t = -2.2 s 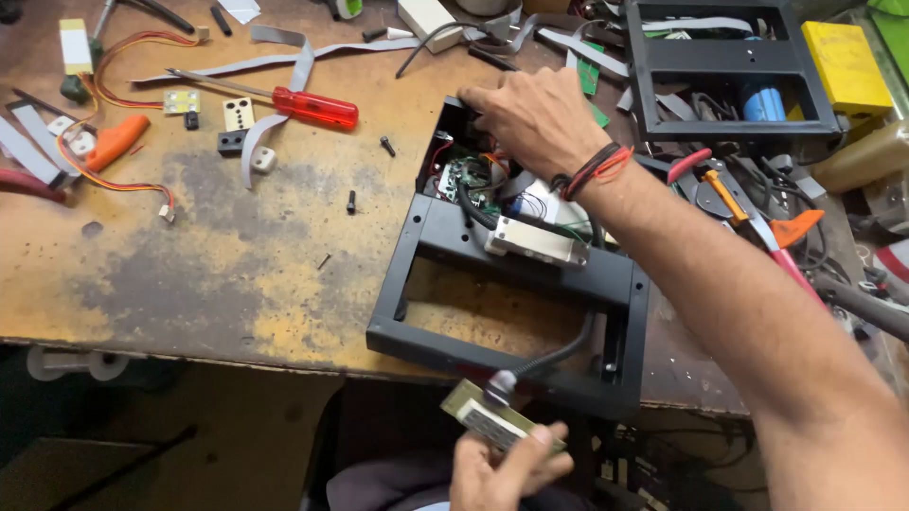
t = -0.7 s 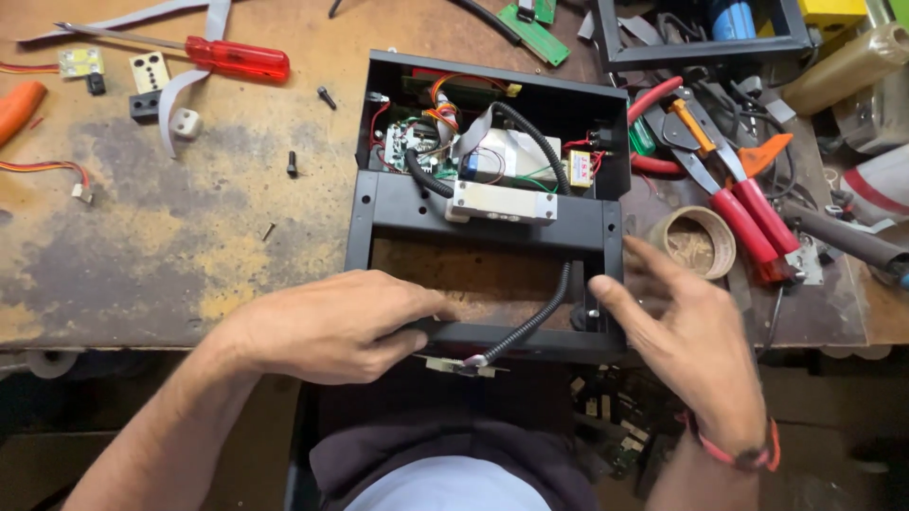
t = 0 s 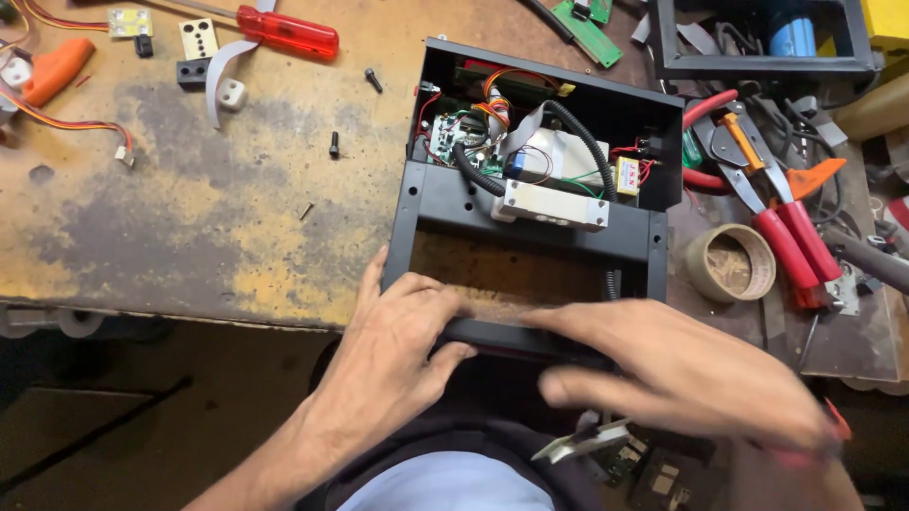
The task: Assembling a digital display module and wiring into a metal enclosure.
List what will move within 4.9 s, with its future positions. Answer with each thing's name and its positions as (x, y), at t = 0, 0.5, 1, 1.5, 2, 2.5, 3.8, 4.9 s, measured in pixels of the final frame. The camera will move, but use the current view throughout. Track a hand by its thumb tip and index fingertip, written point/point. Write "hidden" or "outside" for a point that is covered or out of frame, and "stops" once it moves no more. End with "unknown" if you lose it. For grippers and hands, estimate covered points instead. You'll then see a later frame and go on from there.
green seven-segment display board: (582, 441) (582, 441) (582, 441) (582, 441) (582, 441) (582, 441) (582, 441) (516, 381)
left hand: (464, 354)/(466, 306) (473, 355)/(466, 296) (476, 361)/(469, 307) (476, 361)/(477, 308) (477, 364)/(474, 318) (478, 365)/(477, 320) (470, 352)/(455, 301) (513, 425)/(487, 391)
right hand: (553, 384)/(524, 308) (483, 332)/(475, 346) (482, 338)/(483, 347) (493, 326)/(496, 350) (584, 340)/(583, 347) (582, 342)/(582, 341) (662, 362)/(686, 317) (578, 352)/(564, 313)

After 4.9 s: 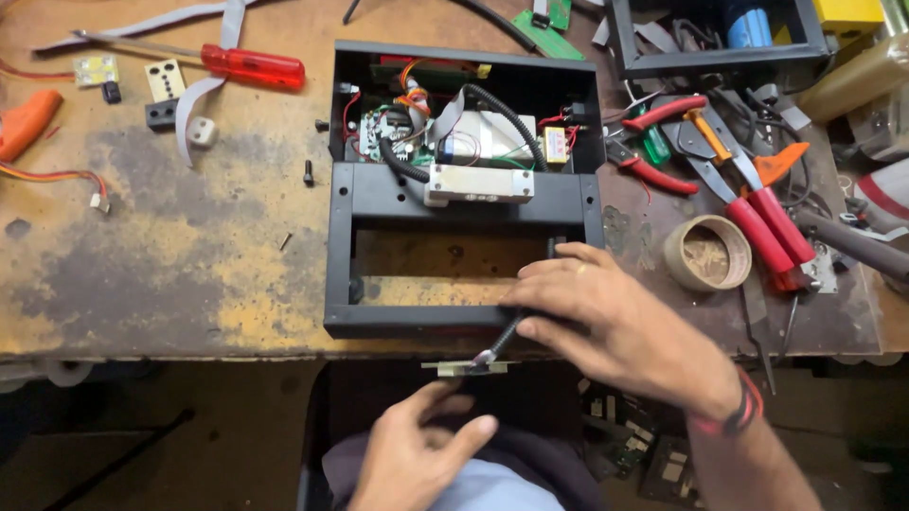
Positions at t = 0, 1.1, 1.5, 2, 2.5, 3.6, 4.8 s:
green seven-segment display board: (466, 368) (470, 378) (553, 322) (505, 317) (526, 345) (529, 377) (445, 221)
left hand: (482, 418)/(460, 387) (465, 422)/(448, 422) (460, 102)/(450, 90) (443, 79)/(446, 81) (446, 78)/(449, 83) (459, 75)/(461, 78) (416, 261)/(422, 215)
right hand: (524, 335)/(509, 298) (546, 325)/(538, 306) (610, 289)/(587, 283) (568, 306)/(560, 298) (596, 326)/(580, 320) (609, 323)/(582, 345) (524, 280)/(543, 287)

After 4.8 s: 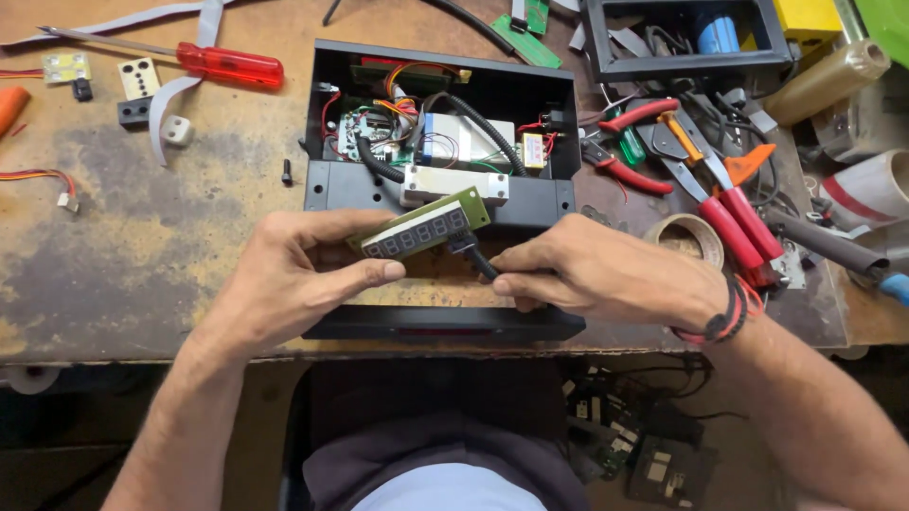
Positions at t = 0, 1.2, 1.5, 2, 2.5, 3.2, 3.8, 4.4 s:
green seven-segment display board: (419, 230) (453, 279) (451, 297) (441, 303) (440, 312) (442, 320) (454, 328) (472, 326)
left hand: (391, 269)/(397, 223) (423, 303)/(429, 268) (410, 308)/(425, 280) (399, 302)/(423, 254) (395, 360)/(391, 312) (407, 368)/(400, 323) (411, 372)/(412, 337) (421, 369)/(415, 328)
right hand: (498, 286)/(517, 292) (534, 272)/(544, 263) (509, 303)/(473, 281) (486, 310)/(468, 296) (479, 314)/(457, 304) (484, 321)/(463, 312) (494, 332)/(467, 322) (508, 324)/(492, 315)

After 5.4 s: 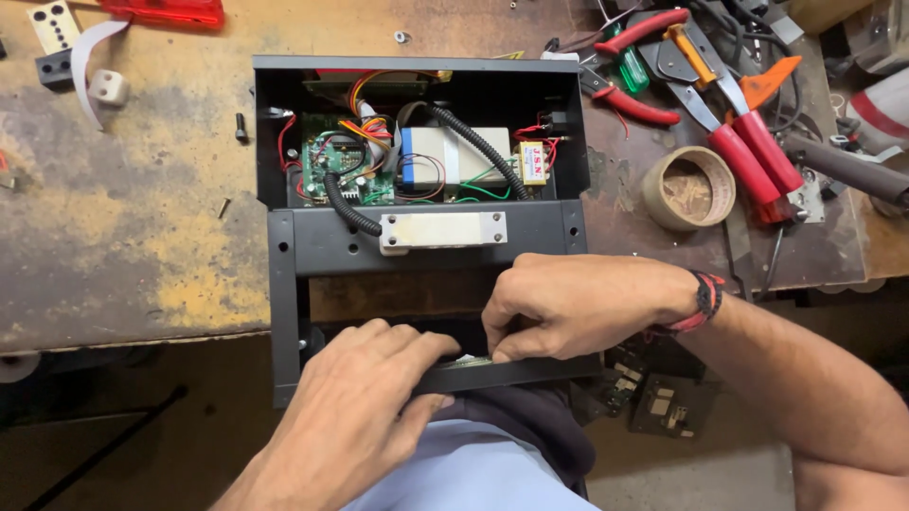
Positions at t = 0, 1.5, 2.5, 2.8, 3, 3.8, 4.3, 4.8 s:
black metal scale enclosure: (429, 230) (416, 241) (416, 225) (417, 232) (421, 229) (441, 221) (431, 214) (440, 211)
green seven-segment display board: (462, 362) (483, 366) (478, 353) (477, 356) (480, 356) (475, 333) (481, 331) (493, 324)
left hand: (440, 405)/(443, 351) (435, 415)/(462, 369) (441, 400)/(460, 355) (445, 404)/(462, 358) (443, 398)/(458, 358) (419, 365)/(471, 332) (455, 365)/(470, 340) (445, 353)/(472, 329)
right hand: (503, 361)/(497, 357) (508, 395)/(504, 360) (528, 379)/(540, 324) (542, 105)/(579, 94) (551, 99)/(531, 137) (747, 111)/(692, 136) (771, 164)/(708, 166) (751, 216)/(713, 196)

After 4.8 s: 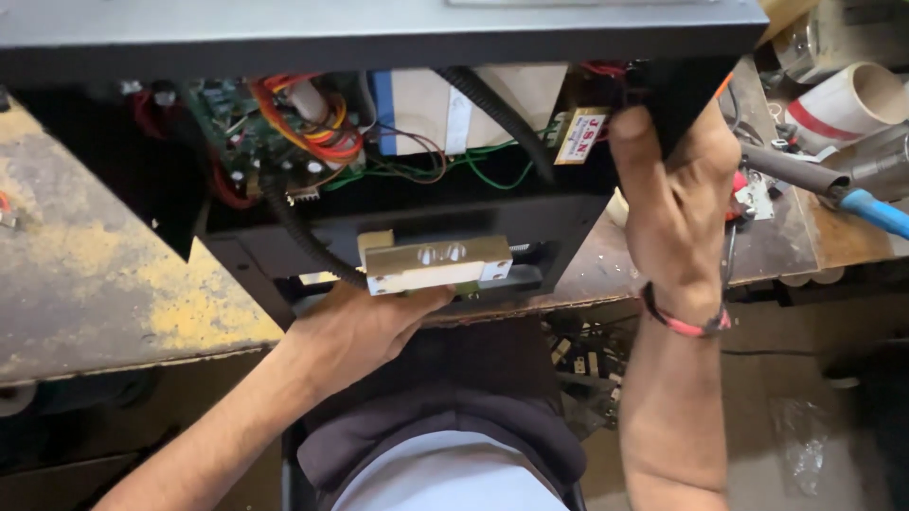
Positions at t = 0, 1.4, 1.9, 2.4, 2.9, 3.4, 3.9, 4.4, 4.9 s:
green seven-segment display board: (463, 290) (440, 273) (436, 270) (441, 270) (433, 271) (435, 273) (432, 261) stops
left hand: (421, 319)/(444, 295) (407, 315)/(439, 278) (409, 310)/(432, 282) (410, 323)/(438, 286) (420, 325)/(442, 289) (408, 331)/(457, 287) (407, 325)/(456, 278) (401, 335)/(460, 289) (407, 333)/(467, 293)
right hand: (639, 123)/(622, 128) (484, 305)/(483, 278) (473, 306)/(482, 280) (473, 306)/(480, 279) (472, 305)/(484, 269) (480, 310)/(470, 249) (478, 306)/(473, 238) (472, 311)/(465, 257) (477, 311)/(461, 266)

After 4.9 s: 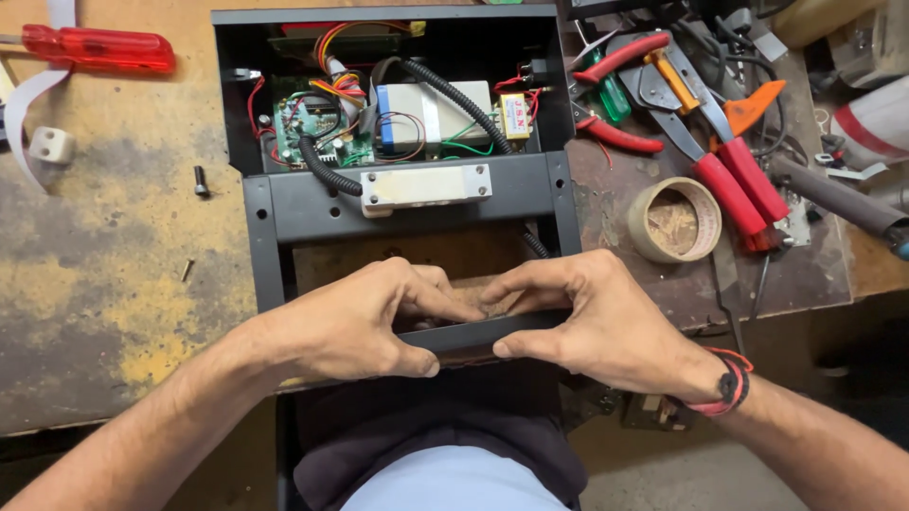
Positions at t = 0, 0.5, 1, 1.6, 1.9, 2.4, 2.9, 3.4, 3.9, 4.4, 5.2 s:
black metal scale enclosure: (403, 187) (407, 190) (421, 199) (417, 192) (429, 179) (448, 161) (439, 154) (421, 178) (438, 158) stops
green seven-segment display board: (476, 319) hidden hidden hidden (440, 382) (439, 309) (382, 288) (372, 307) hidden hidden hidden
left hand: (429, 377)/(492, 330) (416, 374)/(481, 320) (431, 376)/(484, 325) (330, 58)/(274, 19) (268, 26)/(264, 20) (148, 62)/(158, 77) (196, 155)/(65, 102) (176, 210)/outside (477, 350)/(461, 320) (386, 266)/(460, 261) (401, 248)/(437, 269)
right hand: (505, 352)/(486, 300) (489, 360)/(498, 313) (494, 364)/(510, 325) (491, 361)/(510, 326) (492, 365)/(502, 331) (493, 311)/(498, 284) (485, 306)/(495, 287) (802, 178)/(752, 102) (838, 170)/(788, 85) (796, 147)/(732, 93) (725, 184)/(729, 126)

